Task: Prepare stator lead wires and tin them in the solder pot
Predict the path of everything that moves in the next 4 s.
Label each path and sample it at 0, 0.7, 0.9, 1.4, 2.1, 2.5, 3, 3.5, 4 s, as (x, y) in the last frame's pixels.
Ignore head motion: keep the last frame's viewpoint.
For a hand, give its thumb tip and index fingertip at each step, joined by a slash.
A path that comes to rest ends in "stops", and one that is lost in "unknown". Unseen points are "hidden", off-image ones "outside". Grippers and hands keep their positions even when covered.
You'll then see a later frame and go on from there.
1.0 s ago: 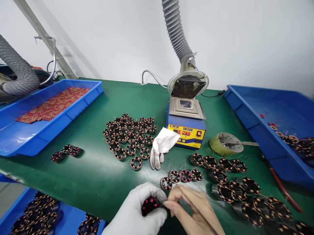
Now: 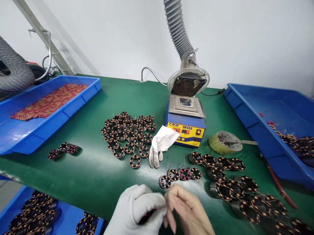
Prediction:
left hand: (157, 198)/(162, 208) (155, 198)/(162, 204) (153, 205)/(163, 206) (156, 197)/(162, 207) (159, 199)/(162, 210) (158, 200)/(161, 208) (159, 206)/(162, 206) (157, 203)/(161, 208) (155, 212)/(163, 218)
right hand: (175, 192)/(173, 218) (168, 206)/(161, 211) (170, 196)/(170, 226) (171, 195)/(176, 224) (172, 202)/(171, 213) (177, 196)/(177, 230) (176, 191)/(181, 232) (177, 195)/(180, 232) (192, 188)/(190, 201)

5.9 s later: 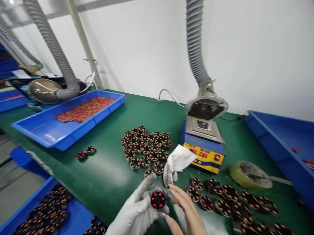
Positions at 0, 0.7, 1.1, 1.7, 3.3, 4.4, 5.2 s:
black stator with pink and copper windings: (158, 199) (183, 220) (175, 221) (181, 225) hidden (176, 220) (187, 211)
left hand: (148, 196)/(154, 177) outside/(181, 219) (176, 225)/(182, 234) (174, 217)/(180, 228) (175, 225)/(182, 227) (174, 227)/(183, 234) (179, 233)/(185, 206)
right hand: (166, 216)/(165, 194) (185, 210)/(186, 228) unknown

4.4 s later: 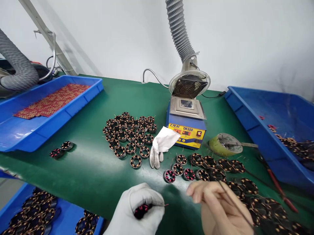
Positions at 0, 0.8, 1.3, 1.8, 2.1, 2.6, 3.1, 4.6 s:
black stator with pink and copper windings: (142, 210) (157, 198) (152, 201) (152, 206) (149, 210) (147, 212) hidden hidden
left hand: (156, 204)/(163, 210) (162, 207)/(167, 184) (150, 206)/(162, 195) (157, 209)/(170, 196) (158, 200)/(165, 209) (155, 198)/(164, 205) (156, 198)/(163, 197) (159, 201)/(163, 199)
right hand: (199, 191)/(195, 202) (166, 192)/(162, 195) (176, 186)/(174, 201) (167, 192)/(168, 206) (182, 186)/(182, 203) (168, 199)/(164, 206) (169, 198)/(164, 208) (175, 192)/(177, 225)

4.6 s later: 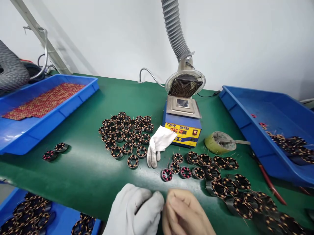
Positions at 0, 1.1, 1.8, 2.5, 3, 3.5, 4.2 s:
black stator with pink and copper windings: hidden (141, 211) (153, 199) (149, 199) (144, 207) (141, 208) (144, 215)
left hand: (156, 200)/(160, 198) (157, 201)/(165, 209) (164, 207)/(164, 185) (157, 200)/(163, 182) (155, 202)/(162, 210) (155, 197)/(162, 207) (155, 198)/(161, 204)
right hand: (172, 191)/(174, 224) (196, 188)/(192, 200) (164, 194)/(167, 209) (161, 190)/(159, 204) (172, 187)/(178, 207) (168, 199)/(160, 201) (166, 196)/(161, 209)

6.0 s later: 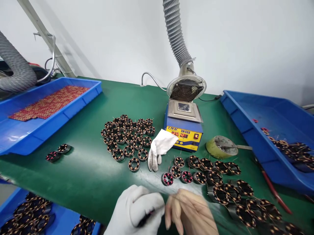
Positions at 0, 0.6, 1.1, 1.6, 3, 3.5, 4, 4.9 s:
black stator with pink and copper windings: (146, 219) (143, 214) (144, 215) (150, 219) (164, 175) hidden hidden (166, 176)
black stator with pink and copper windings: (53, 157) (53, 157) (53, 157) (53, 157) (53, 157) (46, 158) (122, 196) (151, 205)
left hand: (157, 200)/(162, 207) (155, 197)/(160, 212) (157, 198)/(161, 211) (155, 200)/(159, 209) (158, 185)/(167, 175) (55, 163)/(48, 154) (119, 195)/(136, 170) (158, 216)/(167, 199)
right hand: (176, 196)/(171, 226) (173, 205)/(168, 217) (174, 206)/(168, 216) (176, 195)/(171, 228) unknown

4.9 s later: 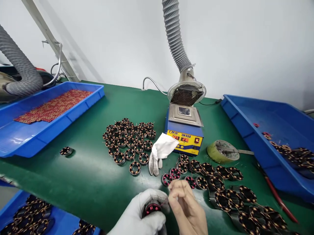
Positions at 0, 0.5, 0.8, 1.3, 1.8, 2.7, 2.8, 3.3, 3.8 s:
black stator with pink and copper windings: (152, 210) (144, 215) (145, 217) (147, 223) (149, 226) (147, 224) stops
left hand: (159, 222)/(168, 204) (156, 205)/(164, 212) (156, 203)/(163, 213) (158, 203)/(161, 215) (160, 205)/(164, 208) (157, 203)/(162, 214) (157, 203)/(162, 213) (156, 202)/(162, 214) (157, 205)/(164, 213)
right hand: (171, 194)/(167, 203) (179, 199)/(177, 208) (169, 205)/(162, 208) (169, 210)/(164, 213) (180, 207)/(174, 216) (170, 208)/(167, 215) (169, 209)/(163, 217) (167, 207)/(164, 212) (166, 209)/(165, 212)

